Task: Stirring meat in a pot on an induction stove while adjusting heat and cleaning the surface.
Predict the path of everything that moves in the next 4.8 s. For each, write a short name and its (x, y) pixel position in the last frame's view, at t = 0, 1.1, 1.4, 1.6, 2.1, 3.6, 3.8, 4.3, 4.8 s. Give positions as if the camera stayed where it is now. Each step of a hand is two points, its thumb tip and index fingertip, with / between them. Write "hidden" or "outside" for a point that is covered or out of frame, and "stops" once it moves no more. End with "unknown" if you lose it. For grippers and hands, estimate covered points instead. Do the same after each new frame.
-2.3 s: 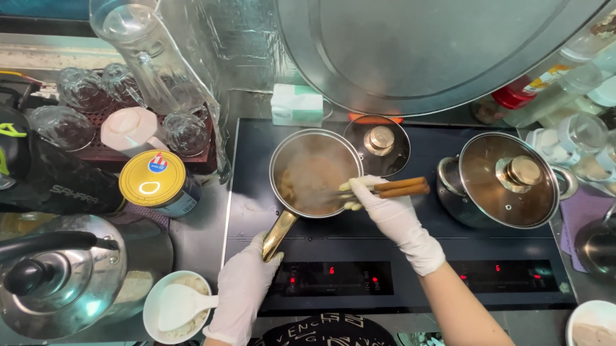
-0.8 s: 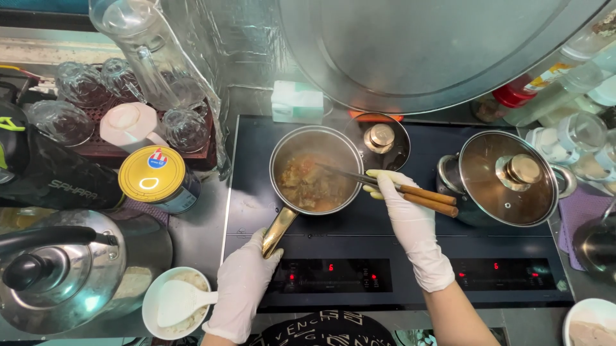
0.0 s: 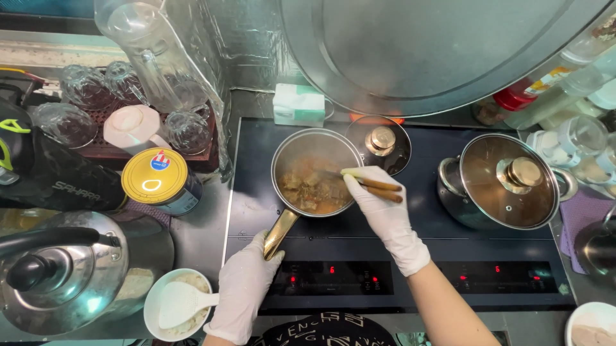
long metal chopsticks with wooden handles: (360, 182) (350, 190) (345, 199) (369, 184) (366, 188) (379, 192) (348, 209) (356, 196) (381, 177)
right hand: (349, 179)/(346, 176) (348, 187)/(338, 186) (343, 195)/(331, 192) (358, 178)/(350, 173) (351, 180)/(344, 185) (364, 187)/(357, 183) (338, 202)/(330, 197) (347, 193)/(341, 188) (368, 169)/(363, 167)

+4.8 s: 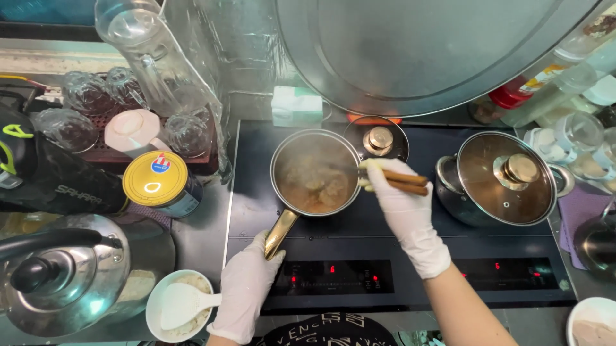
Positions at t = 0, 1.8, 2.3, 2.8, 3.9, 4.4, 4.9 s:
long metal chopsticks with wooden handles: (377, 177) (378, 199) (375, 189) (366, 172) (351, 205) (372, 191) (377, 193)
right hand: (364, 169)/(359, 168) (362, 185)/(353, 182) (362, 182)/(359, 186) (361, 165)/(359, 168) (353, 206)/(342, 199) (363, 186)/(359, 183) (365, 183)/(357, 182)

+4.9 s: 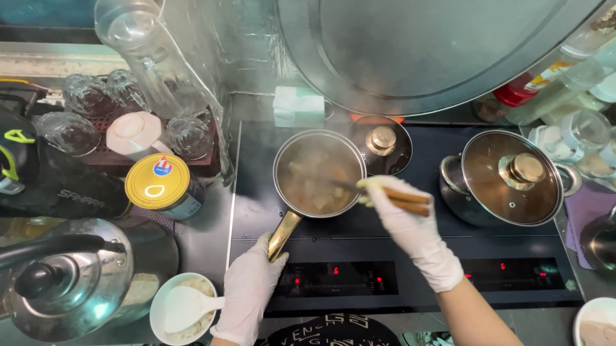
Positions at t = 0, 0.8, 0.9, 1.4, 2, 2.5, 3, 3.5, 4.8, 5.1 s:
long metal chopsticks with wooden handles: (379, 194) (357, 184) (364, 186) (367, 194) (399, 178) (358, 201) (369, 193) (394, 176) (385, 192) (375, 203)
right hand: (367, 184)/(359, 183) (359, 174)/(350, 178) (361, 176)/(353, 178) (356, 192)/(349, 186) (387, 171)/(379, 169) (354, 191)/(344, 192) (361, 188)/(354, 186) (379, 168)/(371, 165) (379, 181)/(365, 185) (372, 192)/(360, 195)

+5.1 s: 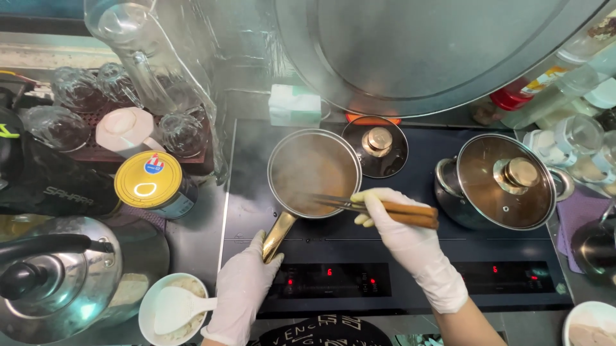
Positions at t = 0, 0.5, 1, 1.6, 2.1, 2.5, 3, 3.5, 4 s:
long metal chopsticks with wooden handles: (370, 208) (394, 194) (358, 197) (367, 191) (379, 196) (359, 202) (383, 189) (373, 190) (373, 190)
right hand: (367, 196)/(355, 200) (377, 179)/(366, 177) (353, 188)/(344, 192) (352, 192)/(353, 182) (362, 184)/(357, 179) (350, 192)/(343, 195) (370, 179)/(364, 174) (367, 184)/(355, 188) (360, 184)/(354, 179)

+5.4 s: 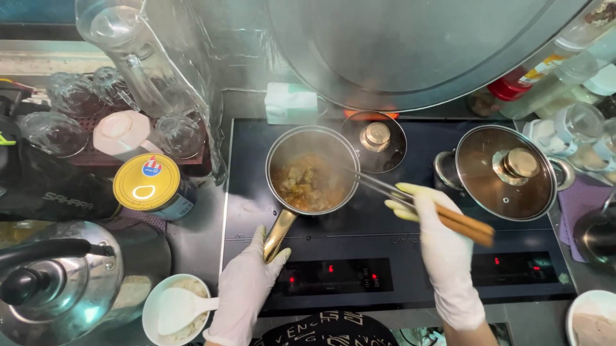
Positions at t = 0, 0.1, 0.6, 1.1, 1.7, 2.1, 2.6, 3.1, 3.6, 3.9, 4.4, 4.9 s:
long metal chopsticks with wooden handles: (416, 203) (413, 205) (405, 226) (274, 246) (183, 260) (223, 244) (214, 256) (233, 239) (290, 200) (329, 155) (318, 166) (304, 183)
small glass saucepan lid with gold knob: (373, 142) (373, 142) (373, 142) (373, 142) (373, 129) (315, 164) (310, 167) stops
left hand: (286, 251)/(260, 225) (287, 251)/(258, 221) (288, 250)/(273, 217) (275, 236)/(302, 219) (214, 259)/(234, 240) (239, 244)/(259, 227) (230, 254)/(251, 237) (258, 243)/(279, 228) (310, 233)/(308, 200) (287, 242)/(285, 213) (263, 244)/(270, 225) (256, 244)/(264, 226)
right hand: (417, 193)/(401, 189) (431, 203)/(412, 197) (429, 228)/(409, 221) (346, 211)/(363, 211) (376, 128)/(387, 120) (320, 161)/(331, 129) (304, 171)/(308, 141) (337, 210)/(327, 212) (332, 258)/(326, 242) (338, 210)/(336, 223) (330, 199)/(310, 211) (324, 219)/(327, 250)

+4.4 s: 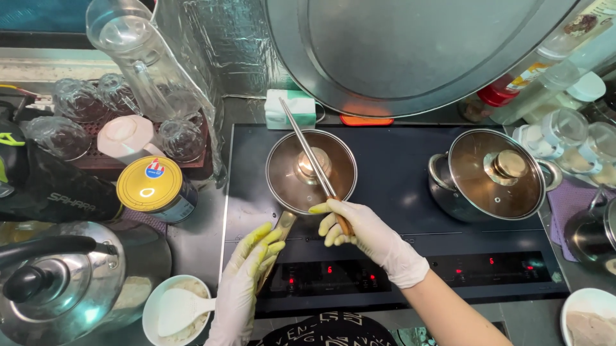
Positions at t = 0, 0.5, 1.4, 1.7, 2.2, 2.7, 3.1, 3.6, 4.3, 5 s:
long metal chopsticks with wooden handles: (317, 167) (302, 183) (300, 232) (315, 222) (291, 214) (294, 215) (296, 219) (297, 218) (331, 218) (331, 218)
left hand: (264, 243)/(271, 225) (257, 242)/(264, 226) (327, 236)/(332, 230) (331, 244)/(325, 224) (293, 252)/(291, 231) (282, 252)/(284, 231) (282, 254)/(282, 233) (278, 253)/(279, 232) (271, 251)/(269, 233) (270, 255)/(263, 235)
right hand: (329, 199)/(309, 212) (323, 218)/(326, 249) (340, 257)/(336, 241) (337, 242)/(332, 235) (321, 234)/(320, 230) (321, 234)/(321, 228) (319, 237)/(320, 229) (317, 238)/(319, 225) (360, 227)/(357, 213) (294, 109)/(292, 101)

